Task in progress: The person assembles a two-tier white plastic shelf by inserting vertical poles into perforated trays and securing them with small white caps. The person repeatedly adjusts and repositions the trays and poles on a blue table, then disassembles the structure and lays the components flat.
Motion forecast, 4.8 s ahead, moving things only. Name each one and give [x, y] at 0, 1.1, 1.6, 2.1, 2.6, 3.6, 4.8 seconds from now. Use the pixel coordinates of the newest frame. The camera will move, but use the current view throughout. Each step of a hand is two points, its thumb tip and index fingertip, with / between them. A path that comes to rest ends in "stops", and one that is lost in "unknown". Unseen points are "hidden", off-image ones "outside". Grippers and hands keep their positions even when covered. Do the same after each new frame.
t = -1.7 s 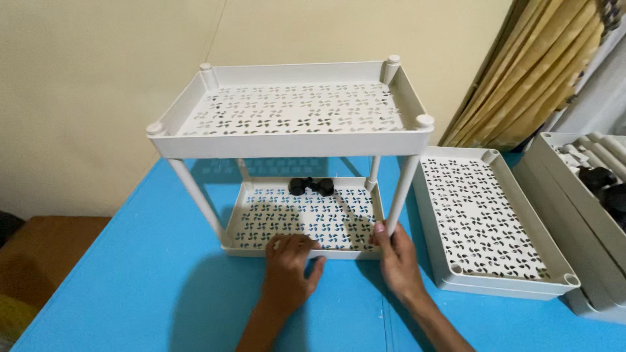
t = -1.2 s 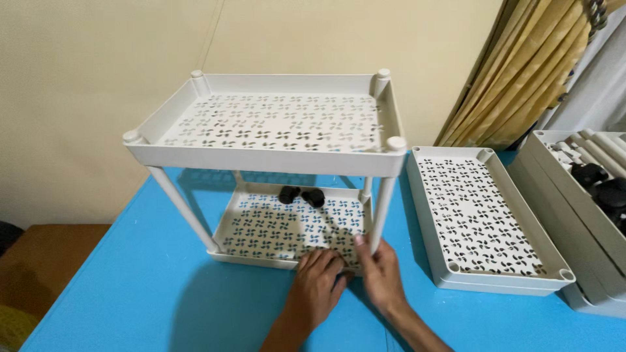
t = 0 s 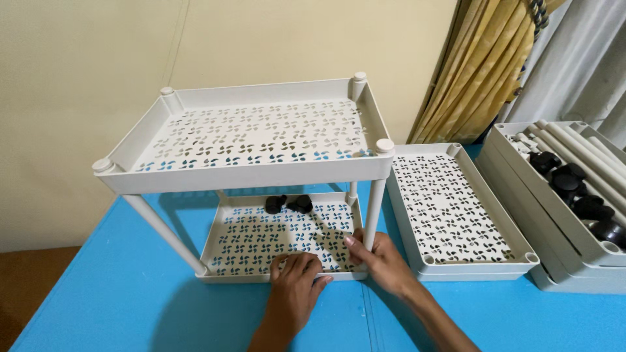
left hand: [330, 281]/[320, 268] [332, 283]/[320, 271] [330, 284]/[320, 265] [332, 285]/[322, 262] [329, 281]/[318, 254] stops
right hand: [347, 238]/[354, 259] [346, 247]/[360, 265] [352, 239]/[347, 262] [349, 242]/[366, 263] [350, 239]/[354, 260] [346, 247]/[363, 265] [349, 238]/[357, 270]

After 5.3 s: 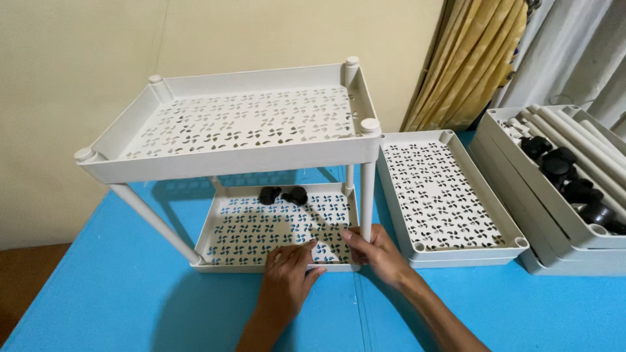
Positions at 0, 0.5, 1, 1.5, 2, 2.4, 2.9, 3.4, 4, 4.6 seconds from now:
two-tier white plastic shelf: [252, 163] [250, 162] [244, 162] [239, 162] [248, 128] stops
white plastic pole: [367, 205] [365, 206] [359, 217] [354, 217] [372, 204] [372, 206] [371, 215] [371, 212] [367, 216] [369, 217]
left hand: [324, 273]/[313, 245] [320, 269]/[310, 245] [320, 275]/[308, 247] [293, 220]/[276, 203] [314, 169]/[315, 124] [318, 167]/[318, 126] [317, 172]/[312, 133] [318, 170]/[314, 132] [318, 174]/[312, 136] [319, 176]/[316, 136]
right hand: [346, 233]/[361, 253] [347, 233]/[354, 260] [373, 211]/[335, 222] [366, 204]/[340, 244] [384, 201]/[368, 232] [373, 208]/[358, 235] [393, 189]/[347, 218] [385, 194]/[368, 226] [374, 200]/[345, 225] [386, 179]/[368, 221]

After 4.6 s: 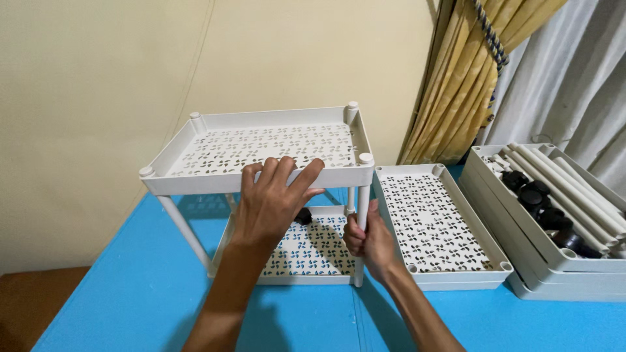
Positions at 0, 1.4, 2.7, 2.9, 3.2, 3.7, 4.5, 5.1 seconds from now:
two-tier white plastic shelf: [266, 156] [261, 180] [271, 181] [263, 177] [261, 180] [262, 173] [275, 193] [289, 185]
white plastic pole: [362, 227] [500, 196] [600, 188] [560, 177] stops
left hand: [322, 194]/[319, 161] [367, 260]/[355, 229] [382, 267]/[370, 244] [379, 262]/[369, 242] [336, 253]/[327, 241] [212, 267]/[195, 252] [305, 294]/[303, 285] [237, 263]/[220, 252]
right hand: [379, 199]/[364, 236] [484, 249]/[494, 218] [612, 200]/[612, 198] [594, 196]/[601, 190] [442, 241]/[449, 225] [299, 314]/[308, 263] [304, 311]/[319, 253] [320, 290]/[331, 249]

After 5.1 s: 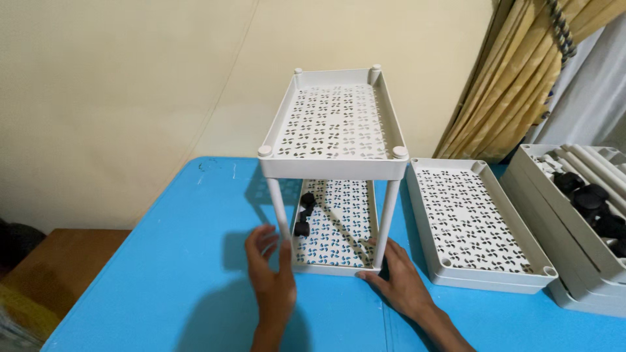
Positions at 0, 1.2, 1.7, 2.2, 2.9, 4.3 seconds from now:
two-tier white plastic shelf: [335, 168] [330, 178] [334, 175] [322, 181] [325, 179] [328, 178]
white plastic pole: [279, 210] [283, 228] [286, 224] [288, 236] stops
left hand: [286, 240]/[268, 228] [268, 226]/[285, 258] [285, 228]/[297, 251] [270, 221]/[288, 268] [283, 232]/[299, 254] [281, 245]/[303, 263]
right hand: [361, 276]/[372, 237] [311, 285]/[319, 275] [312, 281]/[318, 272] [316, 291]/[320, 278] stops

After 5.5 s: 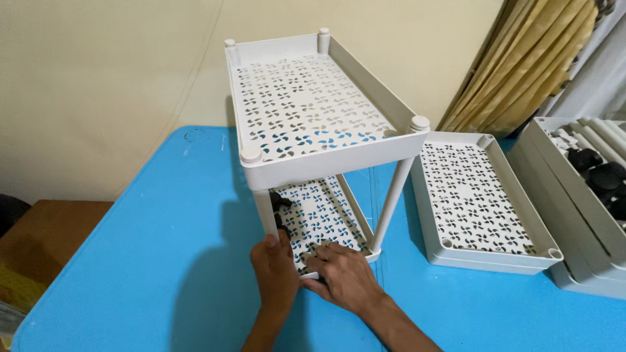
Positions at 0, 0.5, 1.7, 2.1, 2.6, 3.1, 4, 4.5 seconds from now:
two-tier white plastic shelf: [318, 159] [313, 165] [315, 155] [316, 154] [312, 154] [309, 149] stops
white plastic pole: [268, 220] [271, 237] [264, 215] [266, 222] [262, 226] [252, 231] [253, 286] [291, 284]
left hand: [268, 237]/[283, 260] [250, 233]/[300, 273] [261, 230]/[278, 257] [270, 229]/[276, 226] [285, 217]/[273, 212] [267, 219]/[276, 219] [236, 237]/[257, 271] [273, 240]/[295, 248]
right hand: [305, 285]/[309, 263] [307, 284]/[315, 275] [304, 283]/[316, 262] [304, 288]/[317, 261] [302, 194]/[318, 155] [301, 177]/[285, 155] [308, 175]/[305, 146] [311, 242]/[331, 193]

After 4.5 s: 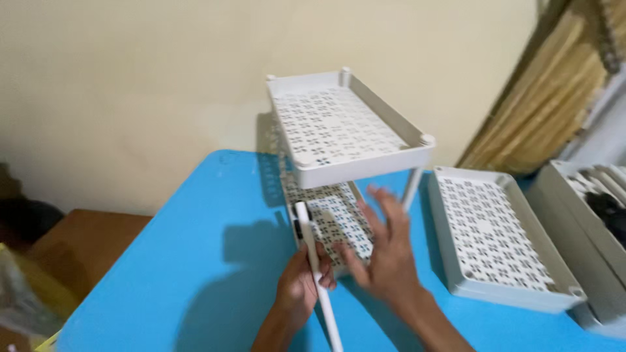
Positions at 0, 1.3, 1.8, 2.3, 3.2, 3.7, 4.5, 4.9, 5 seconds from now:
two-tier white plastic shelf: [337, 171] [337, 171] [337, 171] [337, 171] [332, 167] [324, 171] [330, 174] [320, 173] [320, 173]
white plastic pole: [319, 279] outside outside outside outside hidden hidden hidden hidden
left hand: [302, 244]/[321, 252] [529, 317]/[519, 279] [510, 318]/[495, 276] [506, 319]/[492, 278] [362, 274]/[348, 256] [329, 274]/[323, 263] [344, 291]/[330, 270] [371, 317]/[355, 275] [381, 323]/[361, 272]
right hand: [340, 241]/[362, 199] outside outside outside [412, 279]/[420, 256] [380, 230]/[377, 224] [394, 229]/[407, 231] [393, 231]/[395, 230] [386, 239]/[388, 225]

